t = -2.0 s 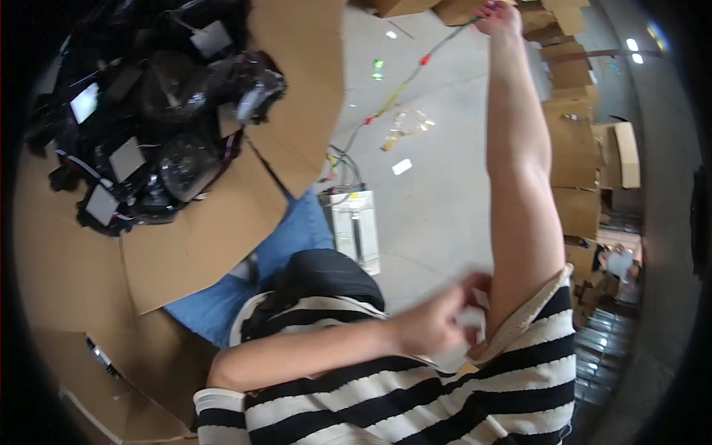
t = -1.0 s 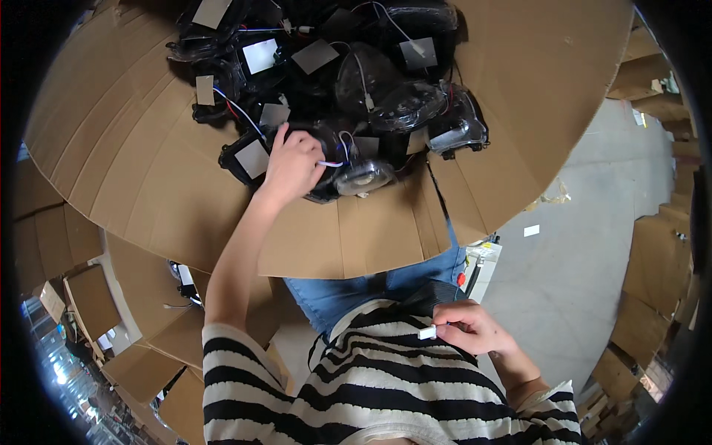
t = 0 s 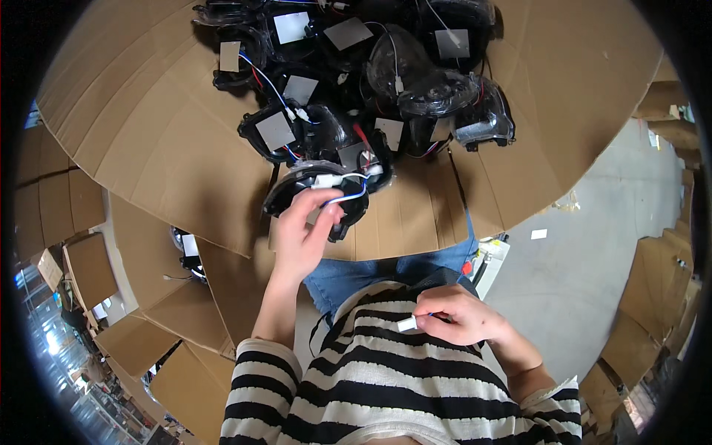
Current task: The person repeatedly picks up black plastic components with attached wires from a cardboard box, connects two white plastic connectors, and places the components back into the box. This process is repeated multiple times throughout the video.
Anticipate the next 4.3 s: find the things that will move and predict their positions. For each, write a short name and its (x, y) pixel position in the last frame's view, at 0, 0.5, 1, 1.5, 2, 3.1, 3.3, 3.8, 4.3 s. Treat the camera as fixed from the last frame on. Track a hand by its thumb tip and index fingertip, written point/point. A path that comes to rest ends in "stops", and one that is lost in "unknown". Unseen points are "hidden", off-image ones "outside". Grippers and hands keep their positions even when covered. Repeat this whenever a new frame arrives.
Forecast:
white test connector with cable: (407, 324) (401, 325) (402, 323) (400, 318) (439, 284) (450, 294) (447, 299) (439, 292) (457, 301)
black plastic lamp with wires: (311, 198) (313, 209) (347, 222) (347, 193) (377, 240) (382, 226) (379, 223) (382, 226) (352, 237)
left hand: (330, 208)/(332, 197) (339, 211)/(333, 208) (323, 205)/(342, 205) (349, 220)/(362, 213) (371, 282)/(367, 293) (367, 255)/(379, 244) (368, 260)/(378, 249) (370, 271)/(372, 262) (337, 303)/(336, 292)
right hand: (423, 325)/(420, 323) (417, 325)/(416, 322) (418, 323)/(417, 320) (418, 319)/(418, 317) (456, 283)/(454, 284) (468, 293)/(470, 293) (464, 298)/(466, 298) (456, 293)/(459, 293) (469, 301)/(470, 301)

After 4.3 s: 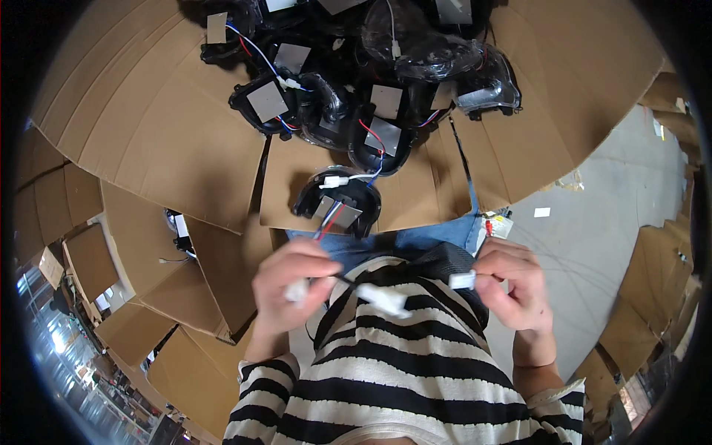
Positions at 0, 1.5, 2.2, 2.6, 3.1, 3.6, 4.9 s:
white test connector with cable: (462, 280) (405, 285) (371, 232) (373, 223) (363, 183) hidden (405, 238)
black plastic lamp with wires: (337, 202) (289, 145) (306, 158) (308, 158) (311, 158) (318, 157) (333, 158)
black plastic lamp with wires: (380, 142) (380, 142) (380, 142) (380, 142) (380, 142) (378, 159) (394, 167)
left hand: (328, 281)/(326, 269) (269, 169)/(266, 162) (345, 218)/(341, 210) (346, 220)/(344, 214) (323, 222)/(327, 211) (366, 200)/(372, 180) (377, 246)/(378, 241)
right hand: (475, 281)/(476, 281) (422, 287)/(424, 285) (387, 236)/(387, 238) (387, 226)/(390, 228) (371, 184)/(368, 193) (370, 234)/(366, 231) (423, 240)/(422, 238)

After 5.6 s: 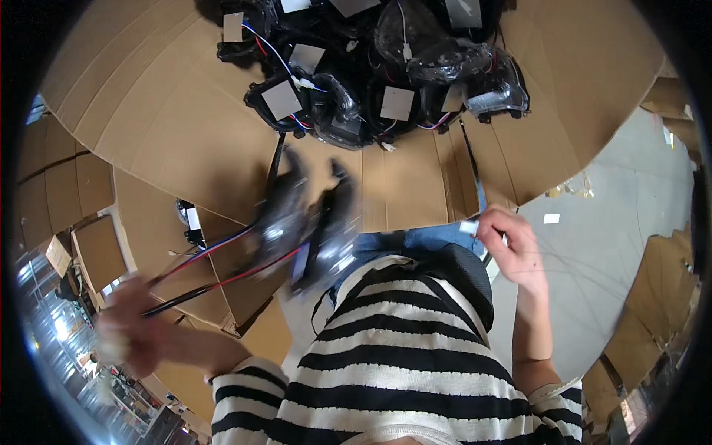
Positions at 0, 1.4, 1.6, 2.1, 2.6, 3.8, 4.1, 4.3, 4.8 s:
white test connector with cable: (469, 228) (424, 251) (418, 245) (414, 271) (437, 260) (464, 265) (474, 258) (469, 254) (454, 265)
black plastic lamp with wires: (279, 102) (277, 93) (295, 134) (359, 179) (378, 189) (376, 188) (389, 191) (385, 197) (388, 198)
left hand: (117, 336)/(128, 313) (293, 127)/(291, 124) (285, 138)/(285, 133) (359, 200)/(374, 189) (370, 224)/(375, 233) (373, 233)/(393, 225) (367, 230)/(386, 232) (362, 237)/(375, 250) (361, 259)/(366, 274)
right hand: (478, 230)/(476, 233) (440, 252)/(439, 252) (435, 249)/(434, 248) (433, 272)/(433, 272) (454, 261)/(454, 260) (483, 264)/(482, 265) (489, 259)/(488, 260) (487, 256)/(484, 255) (474, 271)/(476, 267)

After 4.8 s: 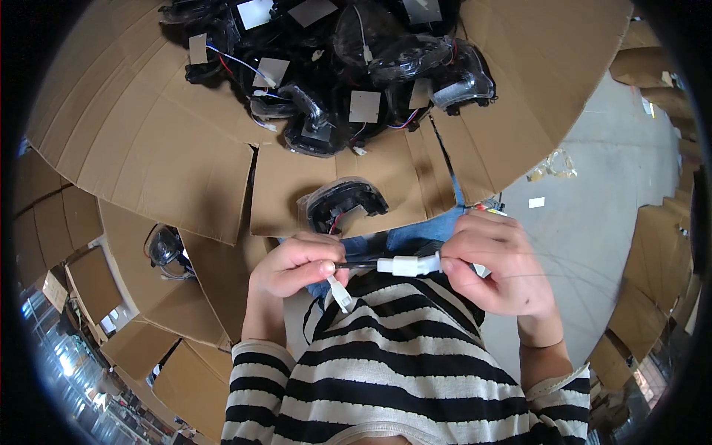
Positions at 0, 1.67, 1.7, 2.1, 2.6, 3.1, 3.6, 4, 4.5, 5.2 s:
white test connector with cable: (428, 264) (444, 249) (442, 249) (416, 258) (401, 273) (403, 274) (408, 255) (409, 257) (445, 230) (448, 243)
black plastic lamp with wires: (364, 107) (364, 111) (364, 110) (345, 131) (357, 192) (343, 176) (347, 196) (351, 195) (356, 184) (364, 178)
left hand: (334, 268)/(343, 282) (353, 130)/(359, 131) (351, 130)/(358, 131) (345, 138)/(353, 137) (347, 185)/(356, 179) (378, 205)/(378, 159) (384, 256)/(402, 221) (388, 261)/(407, 240) (385, 241)/(392, 232) (379, 233)/(392, 218)
right hand: (450, 267)/(452, 264) (460, 254)/(459, 252) (458, 253)/(457, 252) (435, 259)/(435, 260) (419, 271)/(419, 269) (422, 274)/(423, 271) (431, 255)/(434, 251) (431, 258)/(435, 255) (464, 233)/(466, 231) (465, 245)/(460, 247)

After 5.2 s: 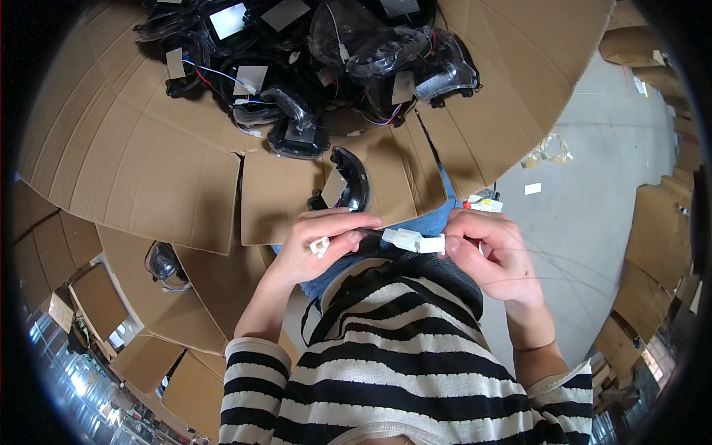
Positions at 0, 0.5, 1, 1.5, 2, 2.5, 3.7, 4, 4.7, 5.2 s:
white test connector with cable: (432, 245) (450, 223) (422, 248) (412, 247) (416, 238) (390, 262) (376, 295) (401, 263) (330, 258) (334, 261)
black plastic lamp with wires: (342, 184) (318, 187) (151, 265) hidden hidden hidden hidden hidden hidden hidden
black plastic lamp with wires: (297, 128) (297, 128) (297, 128) (297, 128) (297, 131) (309, 176) (306, 193) (295, 193) (330, 185) (355, 175)
left hand: (362, 237)/(375, 221) (258, 250)/(257, 224) (106, 276)/(104, 273) (334, 151)/(339, 140) (353, 154)/(353, 148) (347, 249)/(359, 217) (352, 310)/(346, 315) (348, 290)/(352, 298) (264, 222)/(276, 209) (316, 180)/(321, 171)
right hand: (450, 246)/(445, 248) (466, 226)/(463, 232) (442, 245)/(442, 251) (431, 246)/(431, 248) (432, 240)/(432, 241) (407, 261)/(407, 260) (393, 293)/(399, 287) (408, 271)/(407, 267) (340, 260)/(339, 257) (348, 265)/(348, 260)

